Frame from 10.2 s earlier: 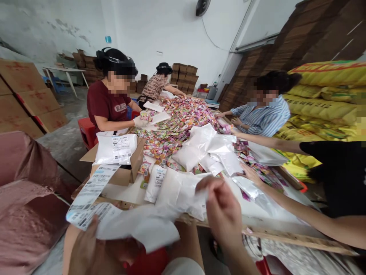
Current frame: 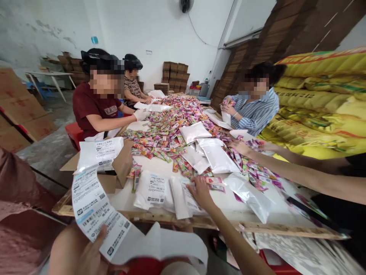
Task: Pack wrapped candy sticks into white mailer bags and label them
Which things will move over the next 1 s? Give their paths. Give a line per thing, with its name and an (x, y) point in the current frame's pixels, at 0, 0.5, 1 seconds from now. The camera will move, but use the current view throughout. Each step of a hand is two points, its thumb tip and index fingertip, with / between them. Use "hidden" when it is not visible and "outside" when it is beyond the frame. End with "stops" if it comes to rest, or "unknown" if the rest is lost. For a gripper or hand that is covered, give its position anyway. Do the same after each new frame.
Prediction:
white mailer bag: (219, 157) (219, 164) (204, 157)
right hand: (191, 180)/(194, 178) (215, 182)/(220, 181) (221, 152)/(219, 149)

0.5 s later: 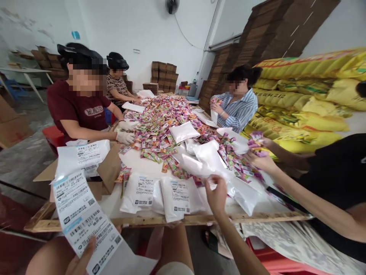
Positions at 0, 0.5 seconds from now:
white mailer bag: (206, 162) (192, 157)
right hand: (203, 180)/(208, 178) (207, 150)/(205, 147)

